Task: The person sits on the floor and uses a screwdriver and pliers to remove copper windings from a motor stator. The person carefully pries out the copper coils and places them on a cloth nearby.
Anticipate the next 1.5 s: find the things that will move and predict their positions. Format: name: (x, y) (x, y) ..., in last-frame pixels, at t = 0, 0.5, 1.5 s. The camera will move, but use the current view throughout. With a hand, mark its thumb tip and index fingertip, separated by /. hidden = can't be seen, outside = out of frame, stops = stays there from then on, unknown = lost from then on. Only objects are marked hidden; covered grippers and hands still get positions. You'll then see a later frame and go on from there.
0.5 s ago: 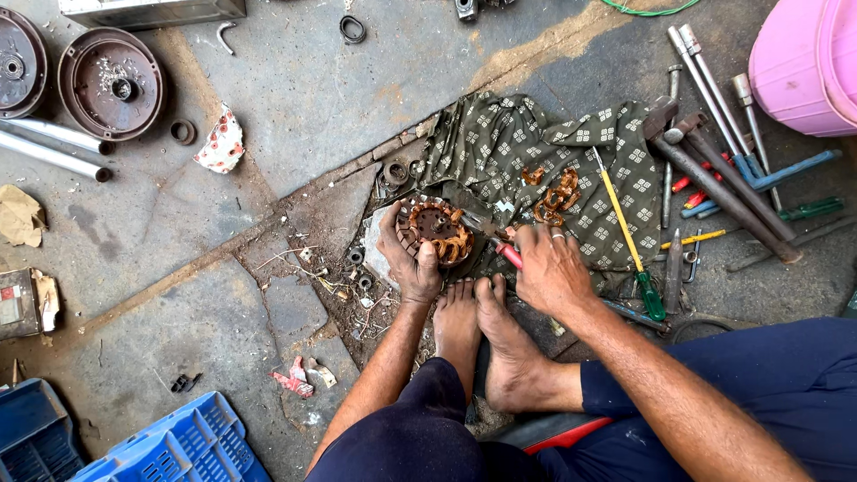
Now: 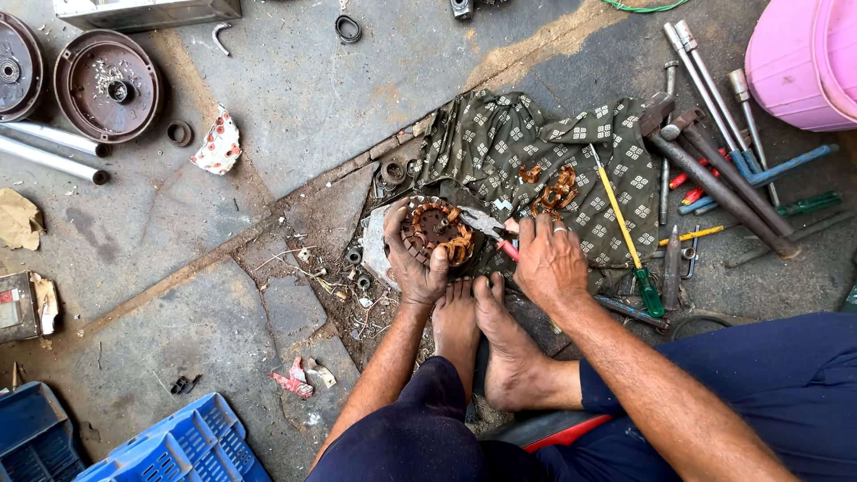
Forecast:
red-handled pliers: (494, 233) (570, 178) (573, 252)
small piece of copper winding: (454, 214) (532, 170) (532, 176)
right hand: (532, 256)/(532, 229) (604, 214)/(616, 175) (586, 286)/(576, 276)

